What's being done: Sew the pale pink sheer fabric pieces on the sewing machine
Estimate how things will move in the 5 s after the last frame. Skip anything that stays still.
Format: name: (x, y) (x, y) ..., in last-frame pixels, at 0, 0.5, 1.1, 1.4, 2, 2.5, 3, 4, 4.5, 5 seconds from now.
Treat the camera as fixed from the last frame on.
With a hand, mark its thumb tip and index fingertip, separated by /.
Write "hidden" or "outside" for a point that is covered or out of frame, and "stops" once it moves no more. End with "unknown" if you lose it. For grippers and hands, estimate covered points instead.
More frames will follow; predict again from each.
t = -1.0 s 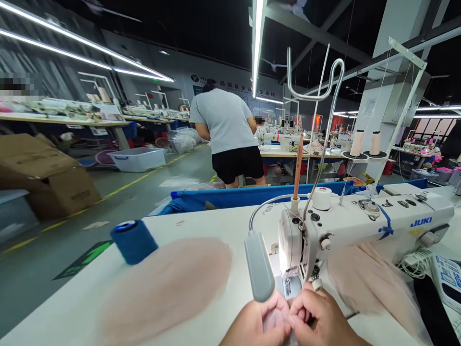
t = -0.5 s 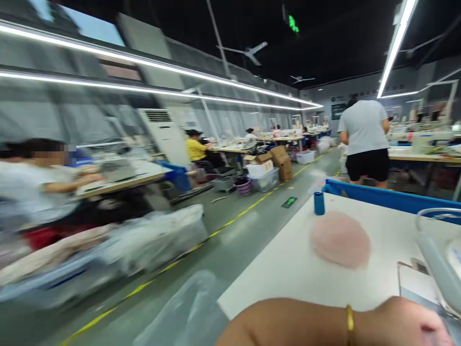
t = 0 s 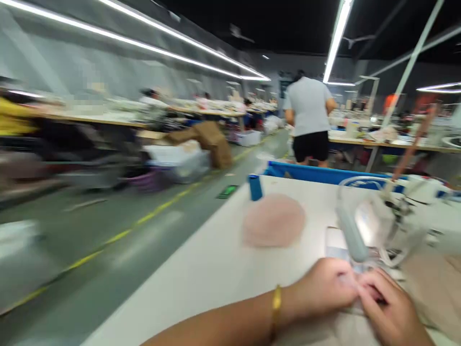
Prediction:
pale pink sheer fabric piece: (351, 285) (343, 279) (350, 285) (353, 288) (352, 282) (350, 280) (345, 278) (354, 281) stops
left hand: (360, 301)/(352, 300) (343, 270)/(332, 279) (344, 267)/(345, 273) (344, 271)/(347, 283) (347, 266)/(354, 274) (341, 279)/(349, 273) unknown
right hand: (364, 290)/(363, 305) (356, 279)/(356, 284) (358, 274)/(354, 273) (361, 279)/(355, 288) (363, 273)/(356, 277) (365, 282)/(356, 280) (358, 291)/(358, 295) (366, 292)/(369, 305) (366, 293)/(368, 303) (367, 290)/(360, 292)

